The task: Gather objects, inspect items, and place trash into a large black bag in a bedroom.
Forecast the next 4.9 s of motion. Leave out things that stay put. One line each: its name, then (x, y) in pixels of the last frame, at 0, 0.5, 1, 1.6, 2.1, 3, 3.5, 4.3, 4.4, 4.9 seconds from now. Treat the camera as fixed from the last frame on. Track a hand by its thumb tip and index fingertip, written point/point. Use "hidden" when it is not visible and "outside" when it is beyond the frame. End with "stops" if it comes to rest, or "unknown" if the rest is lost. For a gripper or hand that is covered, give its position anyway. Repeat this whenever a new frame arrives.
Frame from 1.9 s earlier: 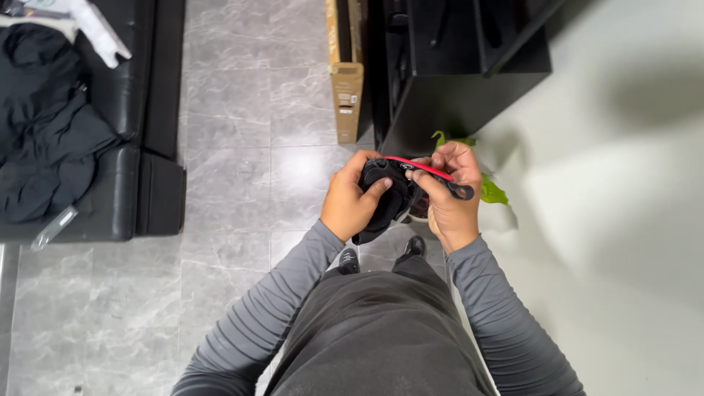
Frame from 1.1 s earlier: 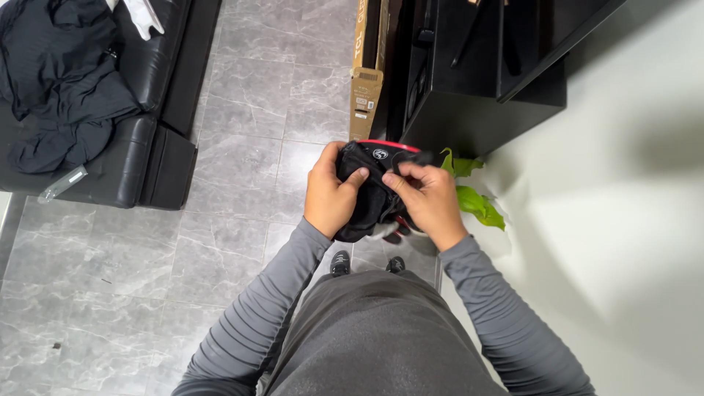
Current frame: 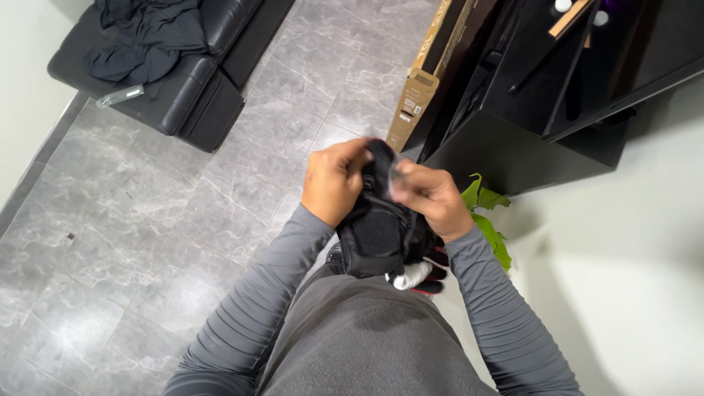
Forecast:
black, red and white glove: (383, 220) (348, 198) (343, 196) (362, 165) (399, 166) (417, 136) (393, 173) (396, 163) (398, 157) (394, 170)
left hand: (360, 153)/(364, 141) (311, 134)/(310, 124) (325, 134)/(323, 119) (360, 188)/(341, 165) (373, 180)/(377, 169) (394, 182)/(398, 163) (373, 166)/(375, 165) (387, 178)/(386, 157) (389, 179)/(386, 157) (380, 182)/(380, 165)
right hand: (398, 199)/(398, 197) (373, 199)/(376, 170) (366, 211)/(358, 208) (377, 189)/(380, 183) (405, 174)/(418, 176) (409, 182)/(414, 176) (442, 160)/(438, 150) (405, 169)/(420, 167) (404, 169)/(423, 168) (398, 177)/(419, 171)

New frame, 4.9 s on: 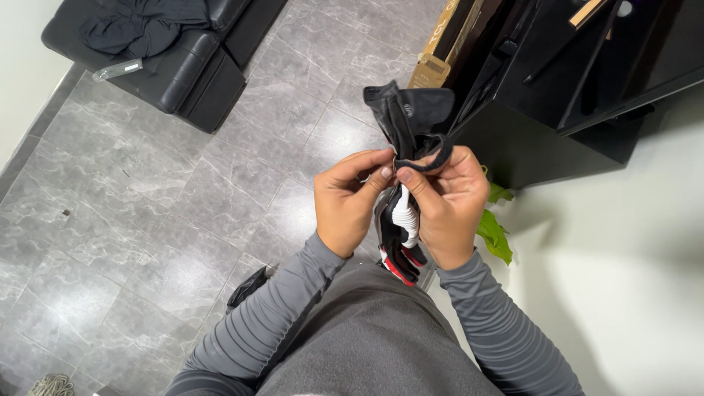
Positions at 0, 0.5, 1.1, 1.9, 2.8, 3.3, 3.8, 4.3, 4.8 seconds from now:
black, red and white glove: (403, 160) (386, 183) (341, 169) (358, 183) (363, 193) (371, 180) (369, 176) (368, 173) (361, 170)
left hand: (387, 171)/(389, 154) (385, 178)/(382, 166) (366, 208)/(365, 195) (347, 194)/(330, 137) (356, 189)/(346, 147) (360, 172)/(354, 158) (361, 158)/(353, 155) (378, 155)/(349, 151) (352, 153)/(343, 128)
right hand: (407, 168)/(429, 162) (392, 177)/(407, 174) (370, 187)/(372, 173) (388, 199)/(384, 187) (382, 180)/(407, 144) (387, 146)/(390, 135) (382, 149)/(388, 139) (387, 149)/(392, 139) (371, 184)/(382, 162)

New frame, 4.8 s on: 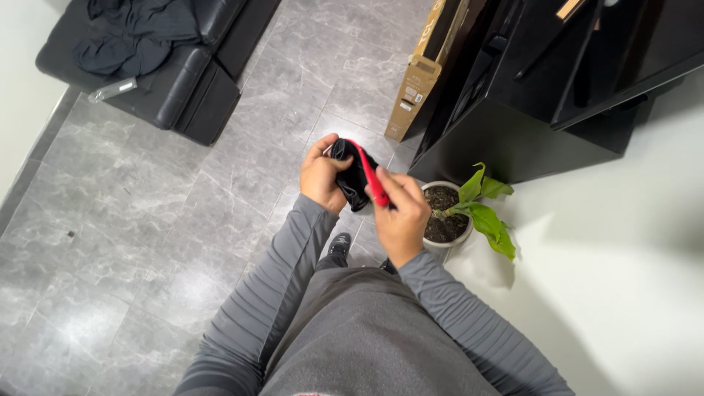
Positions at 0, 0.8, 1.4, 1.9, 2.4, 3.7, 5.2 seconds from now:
black, red and white glove: (359, 176) (430, 171) (406, 173) (391, 195) (388, 191) (564, 226) (624, 101)
left hand: (348, 159)/(337, 135) (406, 172)/(406, 153) (403, 177)/(390, 162) (378, 166)/(391, 167) (366, 165)/(388, 168) (556, 206)/(575, 199) (581, 184)/(605, 154)
right hand: (368, 190)/(378, 168) (457, 164)/(463, 152) (425, 159)/(433, 149) (401, 185)/(409, 161) (368, 229)/(398, 176) (568, 249)/(590, 218) (677, 103)/(653, 96)

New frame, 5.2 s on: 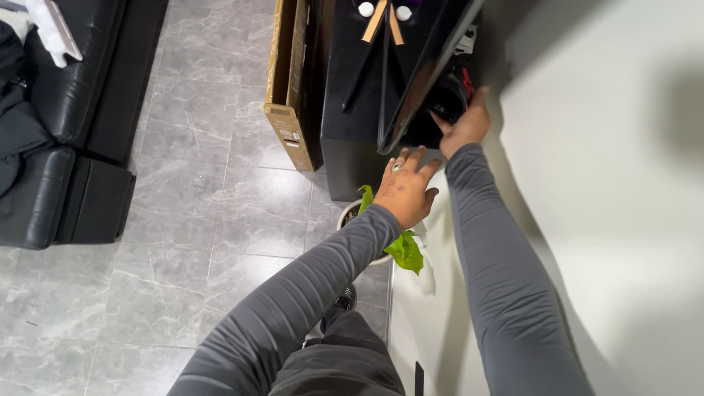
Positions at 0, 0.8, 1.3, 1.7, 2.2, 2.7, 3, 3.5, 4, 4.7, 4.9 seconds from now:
left hand: (432, 192)/(439, 157) (82, 367)/(72, 347) outside outside outside outside outside outside outside outside outside
right hand: (488, 89)/(473, 85) (190, 310)/(192, 307) outside outside outside outside outside outside outside outside outside

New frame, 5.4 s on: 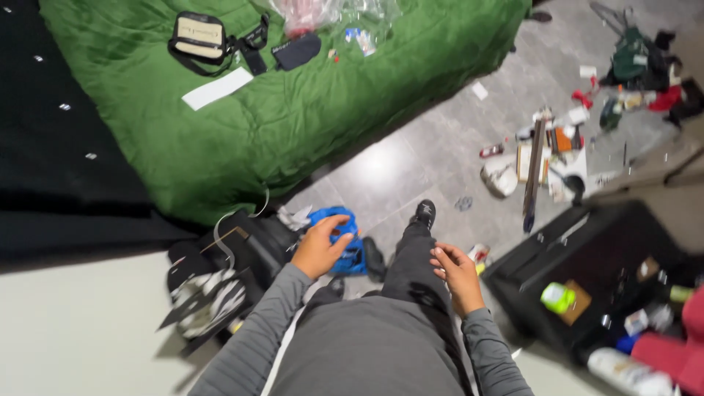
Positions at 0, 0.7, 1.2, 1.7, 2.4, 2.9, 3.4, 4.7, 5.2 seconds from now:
large clear plastic bag with red print: (308, 13) (308, 13) (308, 13) (308, 13) outside (383, 33) (414, 70) (434, 75) (442, 61)
left hand: (350, 235)/(347, 218) (422, 81)/(410, 72) (382, 7)/(369, 3) outside/(353, 0) (345, 10)/(321, 30) outside (420, 5)/(403, 2) (379, 3)/(371, 5) (432, 1)/outside
right hand: (439, 251)/(436, 245) (494, 58)/(486, 63) outside/(435, 2) outside outside outside outside outside outside

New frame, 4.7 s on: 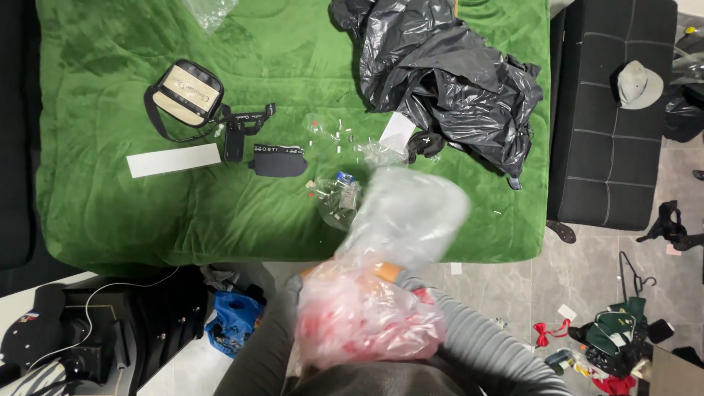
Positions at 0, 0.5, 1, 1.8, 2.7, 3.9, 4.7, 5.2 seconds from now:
large clear plastic bag with red print: (374, 286) (387, 280) (356, 284) (313, 260) (359, 271) (186, 371) (283, 280) hidden
black trash bag: (401, 44) (401, 44) (401, 44) (401, 44) (362, 154) (262, 248) (254, 239) (269, 220)
left hand: (314, 251)/(317, 233) (362, 291)/(367, 275) (333, 261)/(315, 231) (307, 281)/(306, 268) (344, 276)/(351, 245) (167, 376)/(166, 337) (274, 263)/(282, 257) (296, 260)/(300, 253)
right hand: (390, 260)/(383, 236) (414, 194)/(416, 170) (353, 271)/(347, 246) (406, 142)/(411, 129) (379, 228)/(373, 210) (354, 197)/(354, 201) (320, 272)/(324, 262) (333, 310)/(340, 295)

